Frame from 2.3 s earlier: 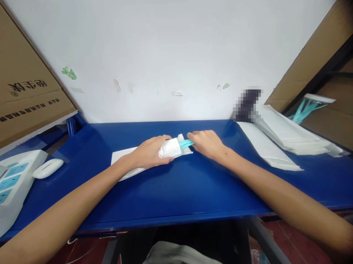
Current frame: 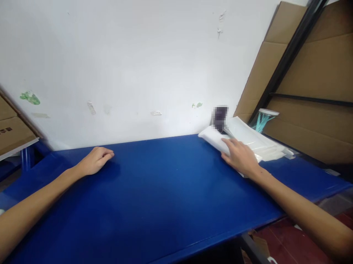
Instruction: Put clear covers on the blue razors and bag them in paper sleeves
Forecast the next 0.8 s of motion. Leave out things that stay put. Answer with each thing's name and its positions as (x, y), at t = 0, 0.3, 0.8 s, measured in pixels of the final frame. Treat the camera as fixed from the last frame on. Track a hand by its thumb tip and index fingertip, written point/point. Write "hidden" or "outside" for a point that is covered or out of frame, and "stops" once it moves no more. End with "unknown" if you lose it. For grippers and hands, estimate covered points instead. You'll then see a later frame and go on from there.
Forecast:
white paper sleeve: (226, 147) (184, 167) (179, 149)
left hand: (115, 155)/(103, 160) (123, 155)/(115, 163) (128, 154)/(123, 164)
right hand: (221, 152)/(221, 141) (192, 177)/(183, 155) (171, 142)/(174, 133)

